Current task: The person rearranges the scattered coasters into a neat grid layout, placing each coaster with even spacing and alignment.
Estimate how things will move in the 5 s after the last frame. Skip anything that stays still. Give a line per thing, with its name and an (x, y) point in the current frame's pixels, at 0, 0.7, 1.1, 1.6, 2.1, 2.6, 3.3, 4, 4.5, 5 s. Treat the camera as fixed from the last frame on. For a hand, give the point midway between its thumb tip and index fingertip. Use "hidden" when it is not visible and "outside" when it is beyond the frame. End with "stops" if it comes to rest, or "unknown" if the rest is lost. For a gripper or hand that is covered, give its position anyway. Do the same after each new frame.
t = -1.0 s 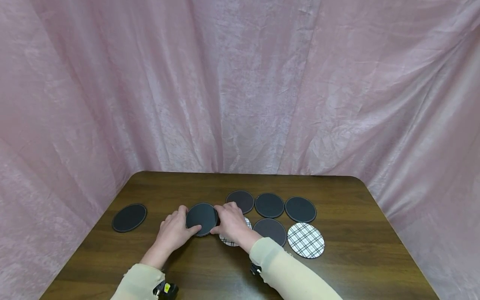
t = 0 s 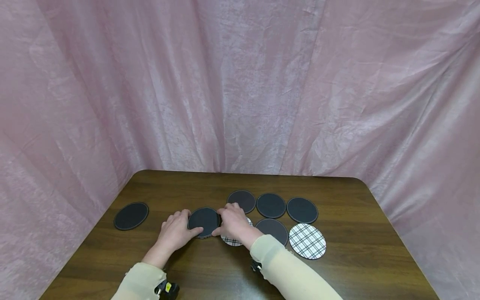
left hand: (194, 222) (194, 226) (195, 227) (195, 228) (194, 228) (188, 219) (161, 211) (135, 211) (130, 211) (129, 214)
right hand: (213, 222) (215, 226) (216, 227) (216, 227) (216, 227) (210, 218) (197, 211) (187, 214) unknown

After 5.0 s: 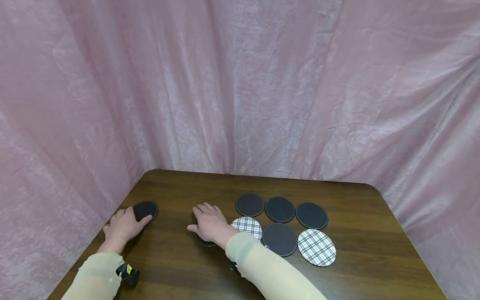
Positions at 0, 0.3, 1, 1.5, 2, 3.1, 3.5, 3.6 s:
round black coaster: (143, 213) (145, 213) (164, 209) (170, 208) (171, 209) (181, 206) (182, 200) (183, 198)
left hand: (139, 212) (141, 211) (161, 207) (160, 206) (160, 212) (165, 203) (165, 197) (165, 196)

